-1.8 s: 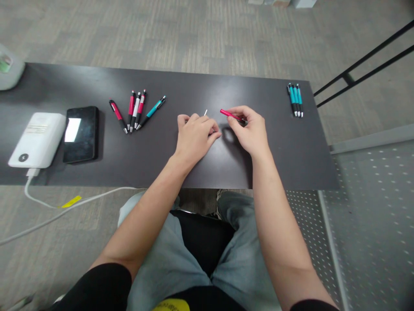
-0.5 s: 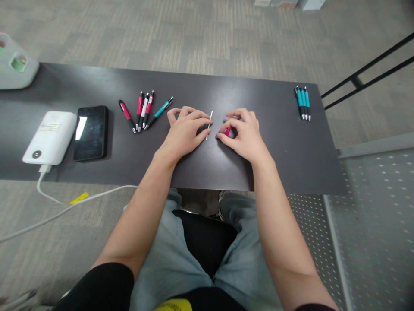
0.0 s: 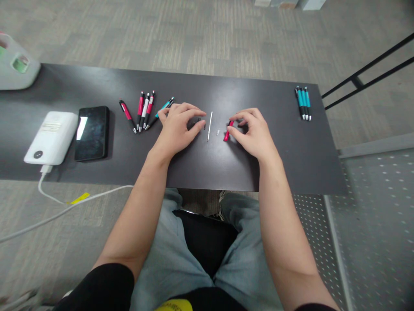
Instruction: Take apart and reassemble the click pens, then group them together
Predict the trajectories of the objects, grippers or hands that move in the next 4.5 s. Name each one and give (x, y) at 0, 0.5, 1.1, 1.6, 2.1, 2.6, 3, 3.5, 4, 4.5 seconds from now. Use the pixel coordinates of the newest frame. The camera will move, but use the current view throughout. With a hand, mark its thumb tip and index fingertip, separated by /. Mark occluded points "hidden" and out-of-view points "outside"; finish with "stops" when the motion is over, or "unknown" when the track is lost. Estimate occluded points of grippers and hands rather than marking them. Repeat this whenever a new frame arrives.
red pen barrel: (228, 130) (224, 133) (223, 131) (223, 131) (223, 131) (223, 131) (223, 131) (228, 133) (225, 119) (219, 123)
small white click piece: (218, 132) (218, 132) (217, 128) (217, 126) (216, 125) (214, 120) (210, 116) (208, 113) (209, 121) (207, 119)
left hand: (203, 123)/(207, 118) (196, 125)/(198, 118) (195, 126)/(199, 121) (195, 127)/(200, 122) (193, 122)/(198, 114) (216, 128)/(217, 118) (214, 120)/(210, 116) (209, 119)/(211, 115) (211, 123)/(207, 121) (213, 121)/(209, 120)
right hand: (229, 129)/(228, 122) (224, 131)/(222, 126) (220, 126)/(219, 124) (221, 125)/(218, 122) (218, 129)/(216, 125) (212, 126)/(216, 122) (217, 121)/(220, 120) (230, 130)/(226, 122) (231, 123)/(237, 118) (219, 129)/(219, 123)

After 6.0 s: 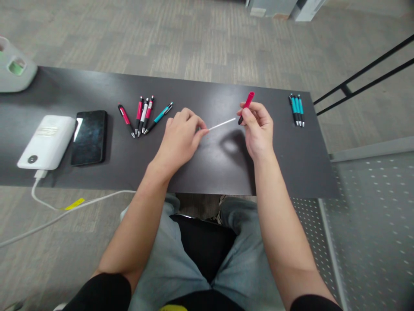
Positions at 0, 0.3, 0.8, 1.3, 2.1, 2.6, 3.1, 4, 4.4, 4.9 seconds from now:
red pen barrel: (247, 105) (226, 117) (223, 121) (215, 125) (221, 118) (225, 115) (220, 123) (219, 125) (219, 126) (215, 129)
white ink refill: (221, 124) (200, 120) (196, 116) (200, 120) (213, 103) (217, 102) (204, 114) (202, 121) (202, 122) (202, 126)
small pen spring: (203, 131) (203, 131) (203, 131) (203, 131) hidden hidden (190, 106) (190, 113) (192, 118) (198, 123)
left hand: (208, 133)/(205, 134) (196, 116)/(189, 115) (190, 114)/(182, 112) (204, 118)/(200, 117) (209, 134)/(205, 124) (207, 133)/(208, 131) (188, 101)/(190, 109) (192, 108)/(190, 113) (192, 114)/(193, 117) (198, 119)/(200, 119)
right hand: (240, 110)/(240, 108) (223, 123)/(223, 118) (219, 128)/(218, 120) (211, 134)/(210, 124) (219, 126)/(218, 118) (222, 125)/(223, 116) (216, 132)/(216, 121) (215, 136)/(215, 123) (216, 135)/(215, 126) (214, 134)/(212, 129)

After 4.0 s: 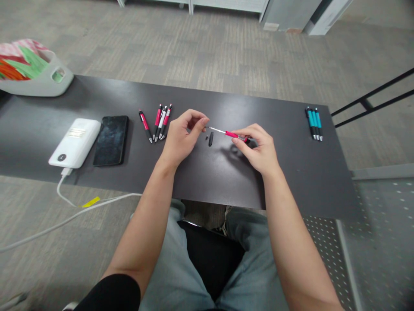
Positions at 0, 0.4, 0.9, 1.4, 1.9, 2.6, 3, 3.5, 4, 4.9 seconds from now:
white ink refill: (218, 130) (218, 132) (217, 135) (221, 131) (230, 121) (224, 128) hidden hidden hidden hidden
black pen grip: (211, 139) (211, 139) (211, 139) (211, 139) (211, 139) (209, 121) (220, 132) (222, 131) (223, 134) (223, 135)
small pen spring: (208, 124) (209, 127) (214, 133) (217, 126) (228, 117) (219, 126) hidden hidden hidden hidden
left hand: (210, 119)/(207, 123) (209, 124)/(209, 126) (214, 129)/(216, 129) (223, 136)/(218, 122) (218, 146)/(217, 130) (207, 118)/(204, 118) (218, 129)/(216, 127) (223, 129)/(213, 127) (223, 134)/(215, 129) (222, 137)/(217, 129)
right hand: (230, 146)/(231, 133) (231, 145)/(230, 136) (229, 144)/(226, 138) (228, 143)/(227, 138) (234, 139)/(234, 133) (234, 140)/(232, 134) (230, 142)/(226, 136) (228, 141)/(228, 132) (229, 142)/(228, 143) (228, 143)/(227, 142)

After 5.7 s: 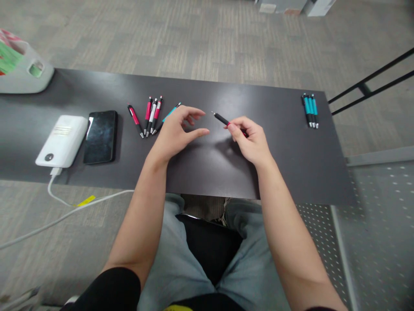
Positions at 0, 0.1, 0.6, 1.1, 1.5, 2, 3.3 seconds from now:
black pen grip: (221, 119) (224, 117) (218, 123) (216, 124) (216, 125) (216, 126) (219, 129)
left hand: (212, 133)/(207, 117) (207, 132)/(203, 123) (210, 120)/(205, 115) (213, 125)/(210, 119) (213, 125)/(209, 119) (215, 129)/(207, 118) (213, 125)/(211, 129)
right hand: (227, 128)/(226, 131) (229, 125)/(229, 128) (222, 134)/(226, 129) (221, 134)/(223, 129) (222, 135)/(223, 128) (220, 136)/(224, 132) (223, 133)/(223, 136)

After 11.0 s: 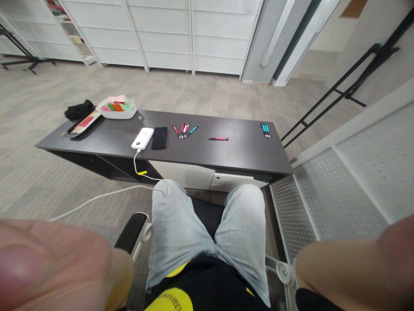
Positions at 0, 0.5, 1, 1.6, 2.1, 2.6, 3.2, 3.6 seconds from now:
red pen barrel: (221, 139) (221, 139) (221, 138) (216, 135) (216, 133) (221, 131) (244, 130) (262, 136)
black pen grip: (212, 139) (212, 139) (215, 136) (212, 130) (213, 129) (213, 126) (236, 133) (257, 143)
silver pen tip cone: (208, 139) (208, 139) (211, 135) (210, 130) (210, 125) (220, 130) (233, 135) (255, 148)

